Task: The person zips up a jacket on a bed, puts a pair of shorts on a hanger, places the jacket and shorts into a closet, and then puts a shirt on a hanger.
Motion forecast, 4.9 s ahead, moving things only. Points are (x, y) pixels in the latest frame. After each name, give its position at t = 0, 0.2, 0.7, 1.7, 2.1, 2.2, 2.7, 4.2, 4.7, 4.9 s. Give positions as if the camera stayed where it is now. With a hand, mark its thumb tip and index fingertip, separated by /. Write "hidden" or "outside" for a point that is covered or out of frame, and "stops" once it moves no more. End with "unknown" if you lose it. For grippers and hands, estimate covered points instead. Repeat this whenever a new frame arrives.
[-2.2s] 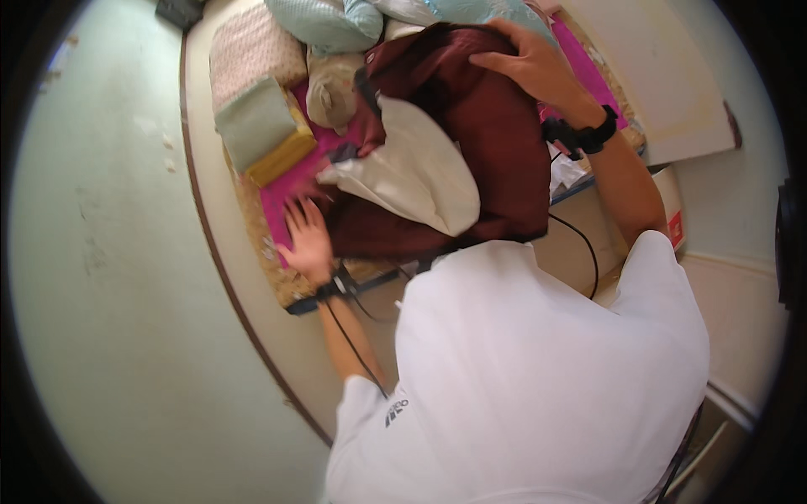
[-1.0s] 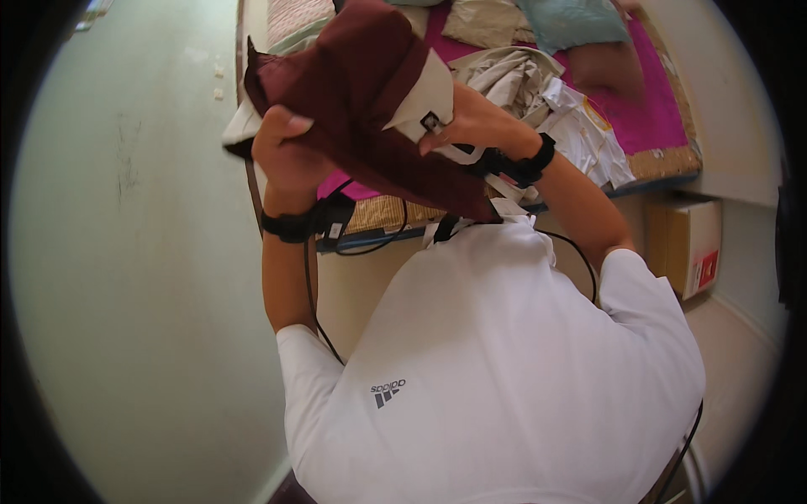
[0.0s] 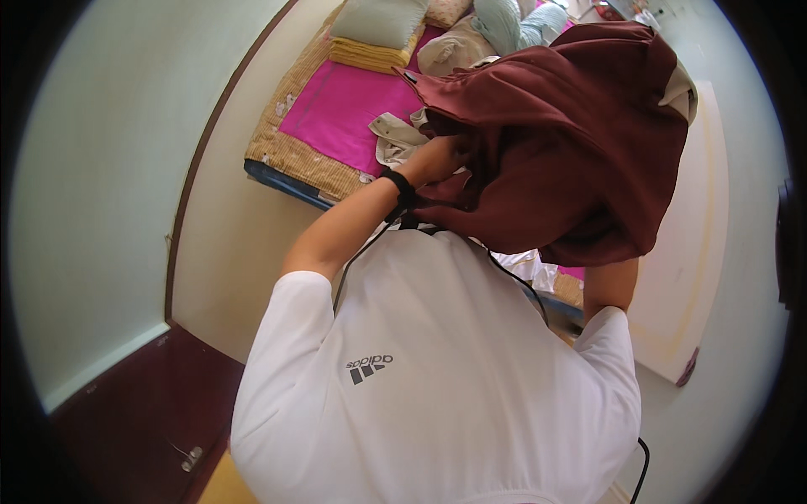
maroon jacket with cream and black panels: (561, 145) (556, 153) (554, 83) (347, 147) (339, 173) (340, 196) (363, 206) (392, 36) (367, 222) (415, 230)
left hand: (469, 158)/(470, 146) (432, 133)/(432, 126) (337, 72)/(288, 44) (283, 100)/(295, 114) (238, 205)/(274, 162) (232, 231)/(266, 200) (266, 249)/(276, 227) outside (262, 172)/(282, 173) (314, 163)/(332, 160)
right hand: (687, 145)/(664, 132) (695, 162)/(675, 147) (705, 217)/(692, 201) (405, 164)/(405, 153) (451, 203)/(452, 195) (458, 234)/(455, 224) (439, 262)/(441, 251) unknown

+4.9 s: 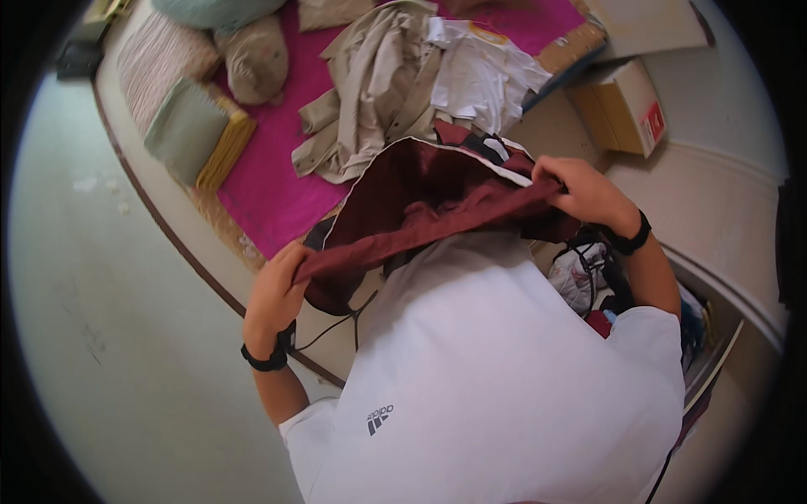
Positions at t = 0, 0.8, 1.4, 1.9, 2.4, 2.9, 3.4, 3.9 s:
maroon jacket with cream and black panels: (422, 212) (388, 132) (394, 134) (379, 136) (279, 172) (200, 272) (244, 358) (296, 303)
white T-shirt with yellow collar: (483, 78) (472, 84) (487, 58) (520, 33) (454, 186) (370, 233) (363, 228) (370, 243)
pink clothes hanger: hidden (481, 35) (495, 14) (577, 18) (457, 101) (343, 85) (310, 158) (331, 219)
left hand: (304, 276)/(309, 256) (263, 197)/(250, 181) (320, 259)/(311, 262) (259, 212)/(250, 186) (230, 191)/(219, 181) (180, 300)/(178, 295) (294, 280)/(277, 261) (364, 343)/(342, 322)
right hand: (552, 195)/(541, 180) (498, 49)/(503, 50) (519, 31)/(520, 32) (614, 48)/(614, 41) (558, 110)/(557, 99) (447, 102)/(447, 97) (349, 177)/(349, 173) (353, 203)/(345, 197)

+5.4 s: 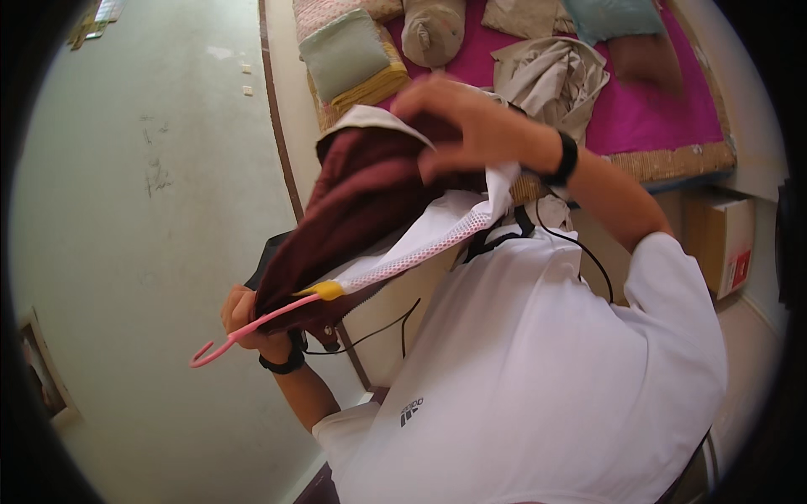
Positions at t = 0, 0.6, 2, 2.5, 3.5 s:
maroon jacket with cream and black panels: (359, 202) (380, 224) (388, 184) (373, 187) (472, 226)
white T-shirt with yellow collar: (422, 239) (442, 246) (442, 154) (392, 171) hidden
pink clothes hanger: (267, 319) (305, 304) (323, 112) (307, 132) (418, 240)
left hand: (284, 299)/(255, 293) (301, 299)/(294, 289) (300, 164)/(293, 155) (284, 197)/(274, 184) (394, 239)/(392, 224)
right hand: (428, 146)/(409, 110) (461, 209)/(452, 196) (544, 83)/(529, 33) (488, 215)/(479, 175) (525, 248)/(545, 235)

